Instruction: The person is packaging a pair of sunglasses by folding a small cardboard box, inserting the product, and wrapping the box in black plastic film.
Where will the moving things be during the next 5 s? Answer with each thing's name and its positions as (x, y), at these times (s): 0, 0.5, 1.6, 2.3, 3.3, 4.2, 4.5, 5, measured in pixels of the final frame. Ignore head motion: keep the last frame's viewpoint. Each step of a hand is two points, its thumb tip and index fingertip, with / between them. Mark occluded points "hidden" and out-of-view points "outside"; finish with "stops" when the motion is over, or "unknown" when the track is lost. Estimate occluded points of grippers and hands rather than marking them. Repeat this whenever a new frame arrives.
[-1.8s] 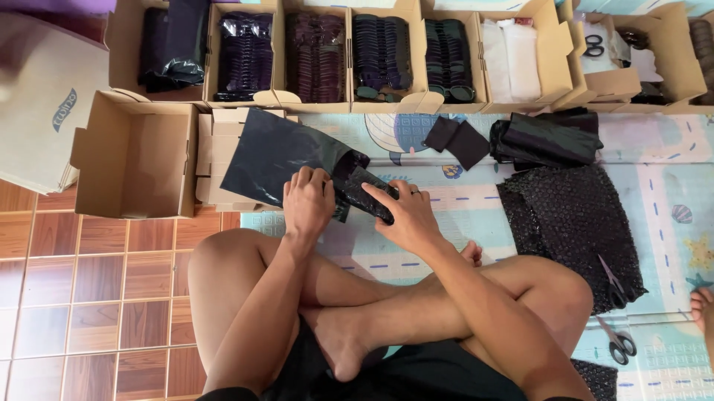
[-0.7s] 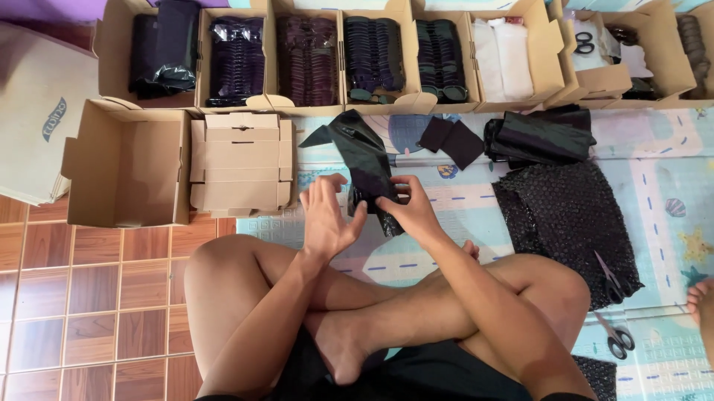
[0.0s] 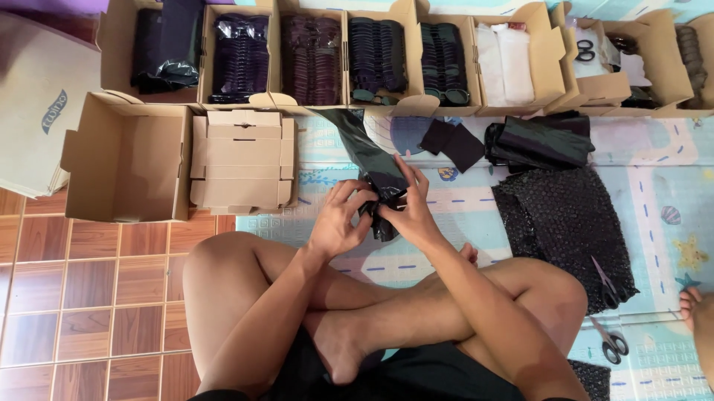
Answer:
black plastic mailer bag: (370, 167) (345, 176) (358, 189) (367, 192) (330, 162) (368, 178) (391, 183) (400, 190)
left hand: (366, 208)/(377, 201) (366, 181)/(331, 169) (331, 161)/(320, 175) (360, 180)/(352, 185) (296, 149)/(301, 153) (332, 172)/(336, 158) (338, 177)/(318, 142) (359, 183)/(365, 176)
right hand: (382, 200)/(396, 152) (376, 222)/(373, 196) (392, 215)/(362, 181) (386, 211)/(361, 179) (386, 204)/(393, 174) (411, 175)/(412, 173) (413, 167)/(420, 174) (430, 161)/(431, 165)

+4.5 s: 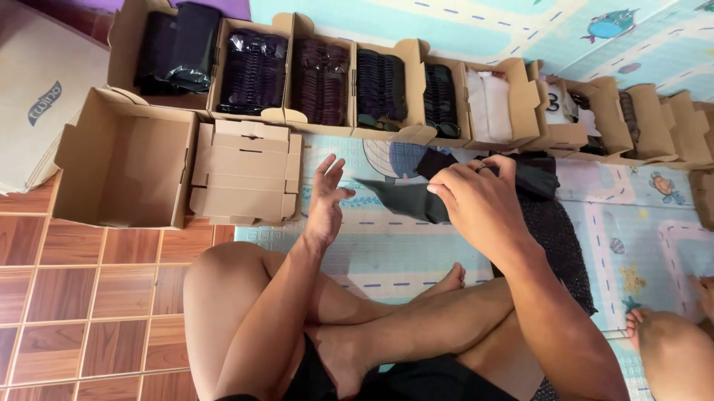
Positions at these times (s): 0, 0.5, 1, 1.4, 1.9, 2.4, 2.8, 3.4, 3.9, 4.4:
black plastic mailer bag: (415, 198) (421, 206) (382, 131) (400, 157) (406, 155) (426, 172) (396, 196) (358, 207) (361, 209) (369, 214)
left hand: (356, 189)/(334, 153) (375, 196)/(382, 190) (332, 169)/(337, 165) (350, 179)/(354, 178) (356, 175)/(361, 178) (368, 192)/(372, 196) (373, 194)/(364, 185) (332, 199)/(325, 189) (360, 230)/(361, 200) (372, 250)/(366, 205)
right hand: (437, 186)/(443, 193) (458, 182)/(459, 185) (496, 177)/(493, 168) (453, 189)/(448, 197) (416, 206)/(427, 186) (416, 209)/(418, 180) (409, 208)/(398, 195) (399, 203)/(403, 201) (396, 209)/(397, 206) (403, 218)/(398, 220)

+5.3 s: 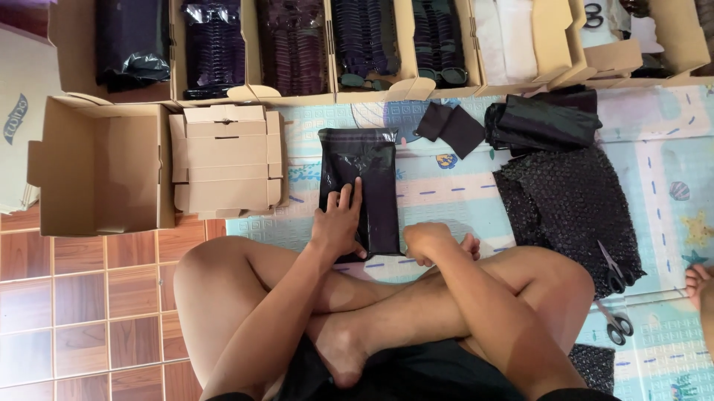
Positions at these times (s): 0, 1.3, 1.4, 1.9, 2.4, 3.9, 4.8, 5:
left hand: (363, 255)/(358, 183) (317, 166)/(319, 167) (319, 159)/(324, 164) (323, 160)/(330, 161) (315, 148)/(326, 157) (325, 176)/(308, 168) (385, 256)/(384, 193) (372, 262)/(385, 199)
right hand: (411, 257)/(424, 262) (404, 164)/(402, 166) (403, 160)/(402, 163) (400, 159)/(400, 160) (409, 145)/(399, 155) (400, 183)/(403, 191) (399, 171)/(399, 179) (399, 175)/(400, 180)

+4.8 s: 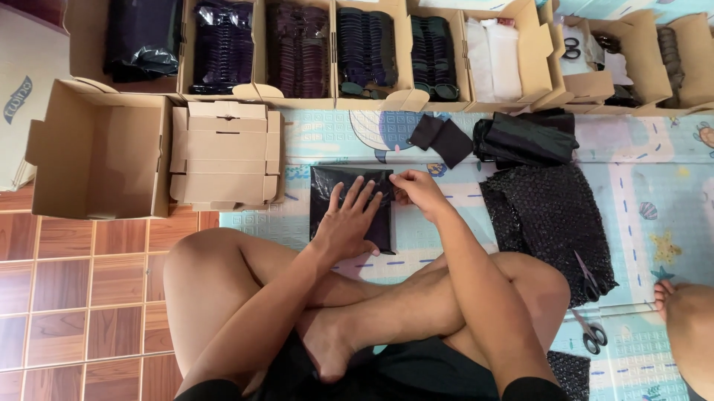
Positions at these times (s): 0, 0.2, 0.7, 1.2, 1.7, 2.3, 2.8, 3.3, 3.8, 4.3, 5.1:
black plastic mailer bag: (351, 209) (349, 210) (347, 201) (356, 191) (358, 191) (363, 195) stops
left hand: (377, 256)/(378, 195) (364, 263)/(378, 202) (348, 252)/(371, 203) (365, 217)/(355, 213) (355, 224)/(309, 182) (341, 207)/(318, 202) (338, 209)/(324, 206) (338, 209)/(325, 207) (346, 210)/(328, 213) (347, 221)/(330, 219) (328, 170)/(329, 155)
right hand: (391, 176)/(391, 184) (391, 180)/(392, 186) (383, 179)/(384, 173) (389, 216)/(398, 227) (370, 220)/(382, 206) (362, 214)/(374, 204) (365, 187)/(365, 163) (370, 182)/(372, 158) (366, 187)/(365, 163) (363, 189)/(359, 165) (364, 188)/(358, 163)

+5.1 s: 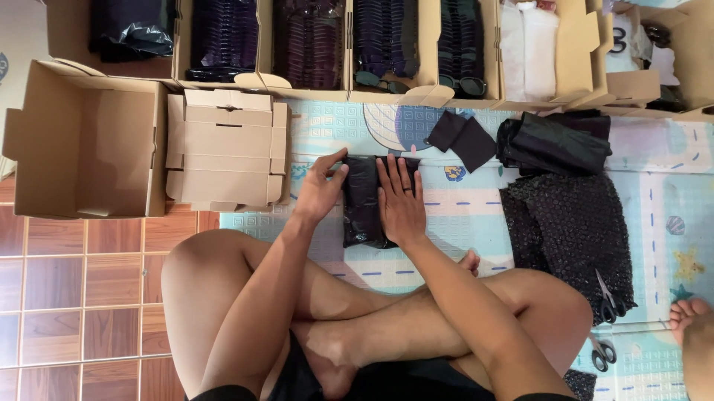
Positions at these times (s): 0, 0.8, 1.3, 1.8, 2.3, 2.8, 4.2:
left hand: (345, 166)/(346, 150) (349, 203)/(333, 218) (353, 208)/(344, 216) (352, 203)/(342, 217) (345, 238)/(339, 236) (351, 207)/(331, 216) (391, 236)/(378, 187)

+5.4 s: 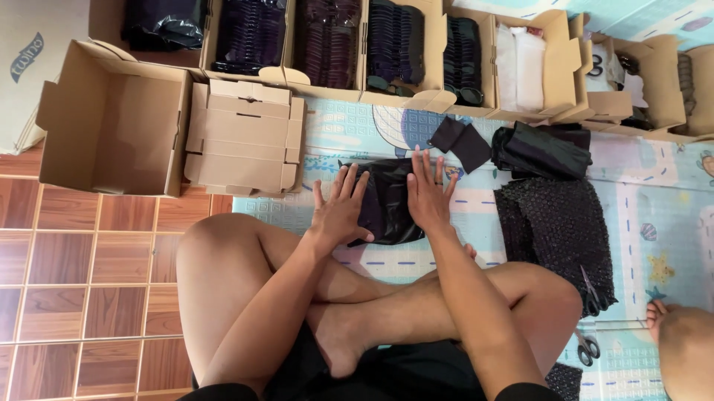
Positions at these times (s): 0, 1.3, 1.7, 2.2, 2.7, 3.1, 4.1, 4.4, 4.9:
black plastic mailer bag: (382, 202) (383, 200) (376, 199) (381, 201) (382, 200) (378, 197) (375, 188) (378, 193) (384, 194)
left hand: (372, 239)/(365, 173) (374, 237)/(366, 172) (370, 236)/(366, 171) (366, 225)/(363, 173) (362, 221)/(364, 174) (364, 227)/(350, 180) (368, 203)/(347, 201) (352, 179)/(337, 170) (360, 207)/(368, 208)
right hand: (411, 176)/(415, 153) (451, 154)/(426, 154) (382, 213)/(380, 210) (379, 229)/(377, 218) (419, 227)/(420, 222) (428, 205)/(428, 207) (399, 210)/(394, 204) (397, 213)/(393, 206) (394, 220)/(396, 206)

